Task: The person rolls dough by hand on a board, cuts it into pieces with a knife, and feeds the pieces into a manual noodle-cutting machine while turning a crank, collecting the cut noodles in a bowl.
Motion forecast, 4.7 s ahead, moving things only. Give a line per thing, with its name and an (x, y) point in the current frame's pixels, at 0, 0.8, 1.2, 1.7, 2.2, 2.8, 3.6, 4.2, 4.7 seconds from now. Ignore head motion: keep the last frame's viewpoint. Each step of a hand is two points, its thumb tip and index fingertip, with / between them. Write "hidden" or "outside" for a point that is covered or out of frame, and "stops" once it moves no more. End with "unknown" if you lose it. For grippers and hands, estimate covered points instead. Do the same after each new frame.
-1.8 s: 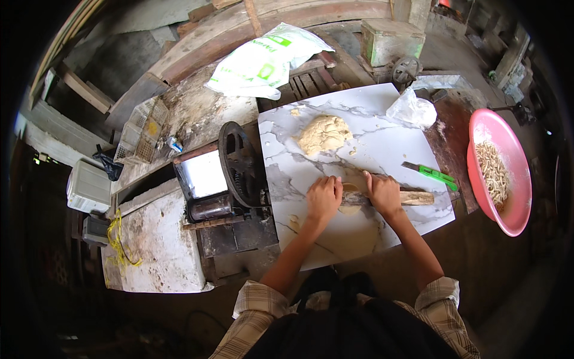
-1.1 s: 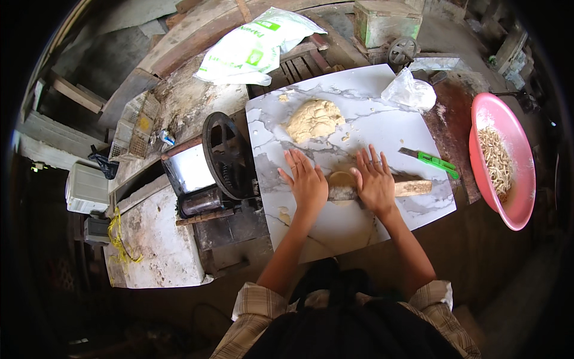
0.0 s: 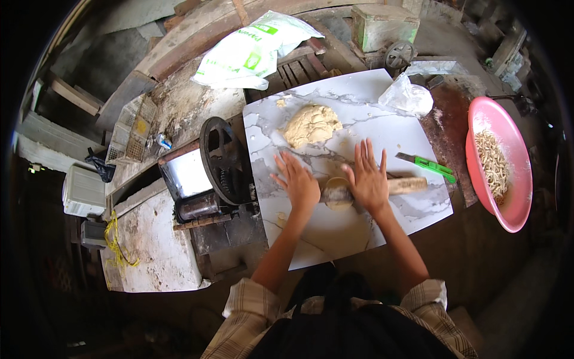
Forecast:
wooden rolling pin: (364, 189) (363, 193) (364, 202) (362, 190) (364, 182) (364, 198) (362, 182) (362, 184) (361, 179)
left hand: (305, 168)/(286, 153) (308, 188)/(295, 168) (310, 194)/(293, 172) (317, 165)/(294, 143) (316, 154)/(294, 135) (320, 183)/(316, 167) (310, 165)/(303, 160) (310, 168)/(309, 166) (314, 160)/(313, 161)
right hand: (345, 167)/(361, 143) (346, 177)/(357, 158) (347, 193)/(360, 170) (350, 166)/(359, 161) (344, 153)/(358, 135) (352, 183)/(359, 184) (345, 156)/(356, 143) (342, 163)/(356, 144) (343, 153)/(355, 138)

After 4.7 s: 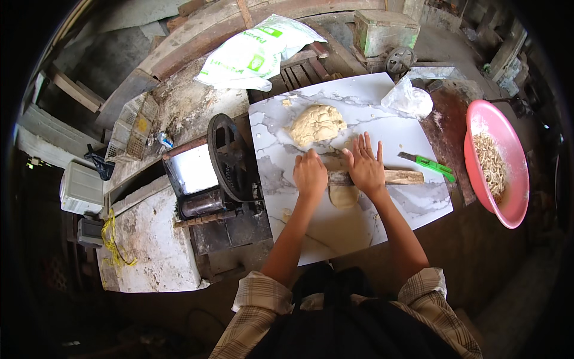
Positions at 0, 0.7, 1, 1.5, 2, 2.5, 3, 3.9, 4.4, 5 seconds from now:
wooden rolling pin: (363, 178) (360, 187) (364, 195) (368, 194) (368, 196) (371, 199) (369, 198) (369, 195) (369, 200) (363, 177)
left hand: (317, 160)/(317, 161) (312, 182)/(313, 175) (318, 193)/(316, 188) (320, 181)/(315, 170) (314, 181)/(293, 160) (319, 193)/(302, 170) (319, 195)/(304, 173) (321, 191)/(304, 170) (325, 201)/(320, 181) (318, 143)/(304, 123)
right hand: (346, 153)/(357, 139) (342, 172)/(354, 153) (350, 200)/(357, 176) (359, 188)/(362, 181) (355, 176)/(365, 157) (356, 187)/(365, 168) (353, 189)/(362, 171) (350, 186)/(360, 166) (365, 211)/(363, 194) (349, 147)/(364, 130)

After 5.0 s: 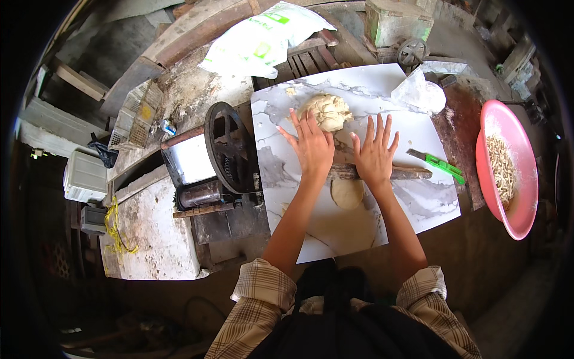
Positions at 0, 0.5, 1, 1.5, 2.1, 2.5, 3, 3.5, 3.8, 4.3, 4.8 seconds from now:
wooden rolling pin: (370, 172) (371, 174) (371, 170) (369, 185) (369, 181) (370, 202) (369, 184) (369, 187) (369, 185) (368, 194) (370, 191)
left hand: (325, 134)/(310, 111) (323, 143)/(309, 119) (322, 129)/(309, 110) (326, 164)/(322, 167) (331, 157)/(325, 156) (338, 202)/(331, 191) (337, 183)/(322, 174) (324, 164)/(296, 148) (325, 155)/(301, 138) (327, 170)/(317, 157) (335, 168)/(323, 155)
right hand: (357, 139)/(374, 122) (354, 146)/(375, 126) (352, 138)/(374, 120) (353, 171)/(370, 150) (355, 161)/(363, 145) (355, 210)/(365, 183) (367, 191)/(368, 181) (365, 168)/(374, 152) (361, 155)/(373, 137) (363, 203)/(364, 176) (363, 177)/(366, 172)

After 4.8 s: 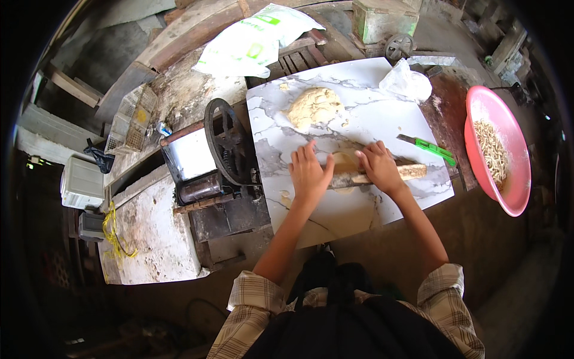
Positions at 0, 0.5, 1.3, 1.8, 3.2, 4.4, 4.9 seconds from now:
wooden rolling pin: (363, 177) (365, 183) (365, 169) (364, 193) (356, 151) (387, 126) (394, 123)
left hand: (328, 157)/(316, 145) (323, 171)/(301, 154) (319, 130)/(294, 115) (328, 185)/(324, 176) (308, 122)/(284, 106) (383, 123)/(380, 107) (400, 137)/(402, 128)
right hand: (356, 164)/(359, 159) (354, 170)/(362, 149) (352, 134)/(366, 115) (358, 210)/(359, 185) (344, 126)/(355, 109) (385, 144)/(391, 138) (406, 150)/(409, 138)

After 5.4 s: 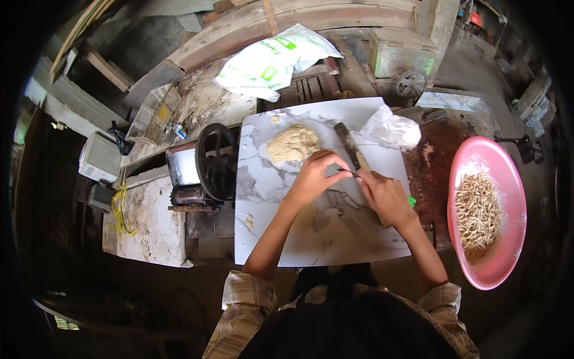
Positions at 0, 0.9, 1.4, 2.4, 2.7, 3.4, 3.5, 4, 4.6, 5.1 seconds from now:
green utility knife: (384, 188) (336, 193) (347, 191) (343, 187) (343, 187) (345, 189) (346, 190) (333, 225) (331, 234) (347, 235)
thin dough trimming: hidden hidden hidden (309, 185) (307, 150) hidden hidden hidden hidden hidden
left hand: (347, 176)/(344, 170) (294, 221)/(295, 204) (294, 221)/(293, 205) (305, 186)/(304, 183) (299, 150)/(297, 147) (310, 205)/(308, 196) (310, 205)/(309, 197) (310, 201)/(310, 195) (309, 204)/(312, 197) (315, 197)/(318, 190)
right hand: (362, 182)/(363, 176) (314, 198)/(313, 195) (325, 198)/(325, 196) (312, 192)/(312, 181) (307, 156)/(318, 154) (342, 198)/(349, 185) (341, 195)/(346, 181) (327, 232)/(329, 206) (323, 247)/(326, 220) (341, 246)/(345, 222)

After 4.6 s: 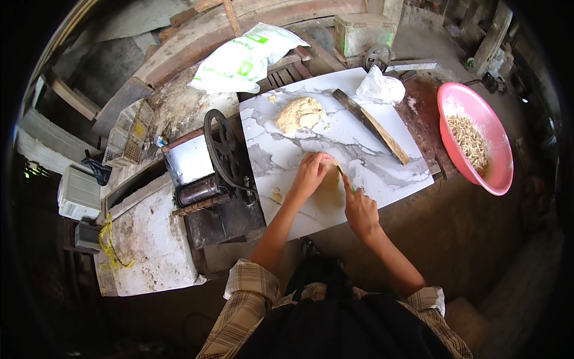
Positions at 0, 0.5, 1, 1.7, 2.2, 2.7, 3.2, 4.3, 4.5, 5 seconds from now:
green utility knife: (354, 190) (368, 188) (349, 163) (351, 164) (352, 165) (345, 176) (326, 187) (366, 186) (371, 163) (361, 155)
thin dough trimming: (335, 163) (331, 161) (334, 155) (300, 120) hidden hidden hidden hidden hidden hidden
thin dough trimming: hidden hidden hidden hidden hidden hidden hidden (311, 171) (315, 170) (324, 156)
left hand: (327, 166)/(329, 158) (330, 160)/(331, 152) (334, 155)/(331, 151) (297, 122)/(288, 117) (295, 156)/(292, 151) (318, 183)/(313, 165) (314, 185)/(313, 168) (316, 177)/(307, 166) (321, 174)/(315, 166) (323, 151)/(321, 147)
right hand: (353, 202)/(349, 175) (369, 196)/(366, 172) (350, 158)/(352, 144) (304, 123)/(315, 118) (346, 161)/(356, 150) (341, 181)/(343, 156) (322, 195)/(322, 166) (368, 199)/(369, 174) (372, 169)/(372, 146) (343, 153)/(352, 135)

